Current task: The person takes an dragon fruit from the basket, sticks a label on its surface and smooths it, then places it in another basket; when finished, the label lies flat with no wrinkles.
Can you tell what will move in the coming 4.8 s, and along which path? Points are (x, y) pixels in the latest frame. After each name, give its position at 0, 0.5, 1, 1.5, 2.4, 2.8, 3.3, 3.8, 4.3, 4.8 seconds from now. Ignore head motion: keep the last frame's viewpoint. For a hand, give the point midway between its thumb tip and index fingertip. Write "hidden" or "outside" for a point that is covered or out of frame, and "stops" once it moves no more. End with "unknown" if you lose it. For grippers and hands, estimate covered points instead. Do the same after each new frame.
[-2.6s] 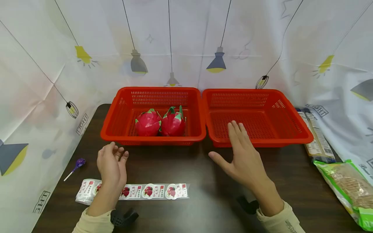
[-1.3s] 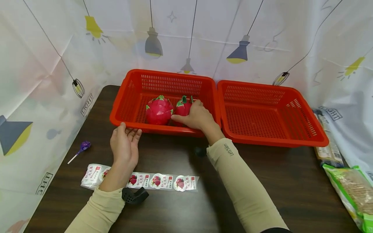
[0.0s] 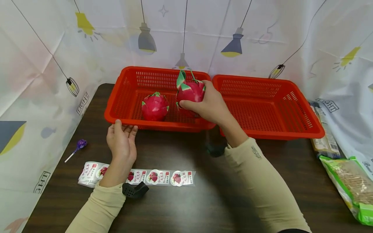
dark red dragon fruit: (191, 95) (228, 162) (226, 169) (224, 160) stops
roll strip of fruit labels: (135, 176) (135, 176) (135, 176) (135, 176) (128, 174) (126, 172) (126, 168) (139, 178) (138, 194) (133, 190)
dragon fruit sticker label: (181, 178) (181, 178) (181, 178) (181, 178) (181, 177) (183, 175) (181, 184) (172, 193) (170, 198) (167, 199)
dragon fruit sticker label: (157, 177) (157, 177) (157, 177) (157, 177) hidden hidden hidden hidden (152, 195) (146, 189)
left hand: (129, 119) (130, 120) (130, 119) (130, 120) (174, 176) (175, 174) (176, 180) (173, 176) (168, 186) (162, 180)
right hand: (197, 96) (235, 156) (233, 163) (231, 155) (235, 151) (222, 169) (189, 180) (181, 190) (178, 194) (178, 196)

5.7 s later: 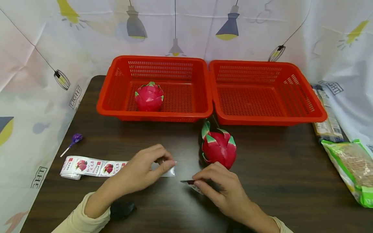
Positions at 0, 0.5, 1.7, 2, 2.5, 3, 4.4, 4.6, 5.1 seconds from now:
dark red dragon fruit: (219, 148) (219, 148) (219, 148) (219, 148) (217, 146) (219, 148) (261, 86) (272, 92) (282, 94)
dragon fruit sticker label: (193, 185) (208, 175) (216, 146) (215, 146) (214, 146) (214, 145) (256, 80) (272, 85) (286, 91)
left hand: (180, 162) (206, 169) (218, 135) (217, 133) (222, 142) (230, 143) (270, 85) (278, 91) (292, 98)
right hand: (200, 180) (214, 177) (231, 153) (232, 154) (234, 152) (275, 145) (328, 115) stops

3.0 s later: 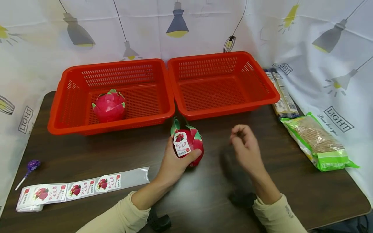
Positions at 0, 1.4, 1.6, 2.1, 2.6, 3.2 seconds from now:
dark red dragon fruit: (188, 145) (215, 80) (230, 83) (240, 83) (244, 86) hidden
dragon fruit sticker label: (182, 144) (210, 75) (228, 77) (244, 80) (247, 82) hidden
left hand: (196, 139) (224, 78) (234, 82) (249, 86) (250, 86) unknown
right hand: (237, 133) (281, 98) stops

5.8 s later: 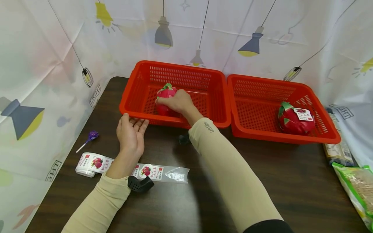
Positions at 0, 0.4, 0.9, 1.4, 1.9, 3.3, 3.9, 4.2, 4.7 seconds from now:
pink-red dragon fruit: (167, 98) (201, 90) (250, 191) (235, 174) (230, 172) (228, 174) (230, 172) stops
roll strip of fruit labels: (137, 170) (137, 170) (137, 170) (137, 170) (137, 170) (136, 167) (144, 174) (149, 183) (146, 181)
dragon fruit sticker label: (150, 172) (150, 172) (150, 172) (150, 172) (150, 172) (151, 167) (159, 170) (163, 182) (163, 187)
left hand: (139, 112) (139, 112) (139, 111) (139, 113) (144, 120) (147, 168) (155, 174) (162, 182) (159, 179)
right hand: (173, 99) (207, 90) (256, 180) (240, 170) (235, 167) (229, 172) (194, 179) (176, 174) (174, 181)

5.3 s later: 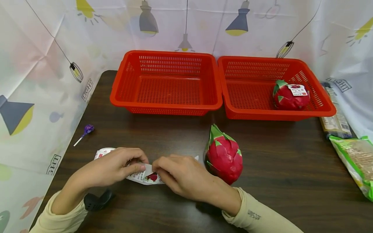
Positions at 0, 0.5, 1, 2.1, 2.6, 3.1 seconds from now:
roll strip of fruit labels: (138, 176) (135, 167) (127, 158) (153, 158) stops
dragon fruit sticker label: (153, 177) (151, 175) (164, 180) (223, 169) (224, 153) (225, 153)
left hand: (154, 167) (148, 160) (135, 153) (223, 164) (224, 147) (224, 145)
right hand: (164, 170) (165, 170) (176, 175) (232, 174) (234, 163) (236, 162)

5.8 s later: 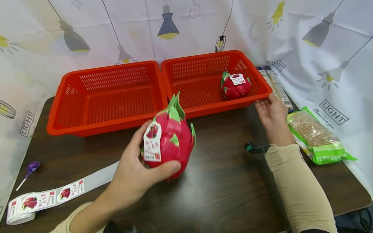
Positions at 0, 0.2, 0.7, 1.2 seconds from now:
pink-red dragon fruit: (168, 142) (179, 100) (206, 88) (212, 88)
dragon fruit sticker label: (152, 141) (168, 94) (203, 80) (210, 84)
left hand: (176, 137) (187, 96) (212, 86) (216, 89)

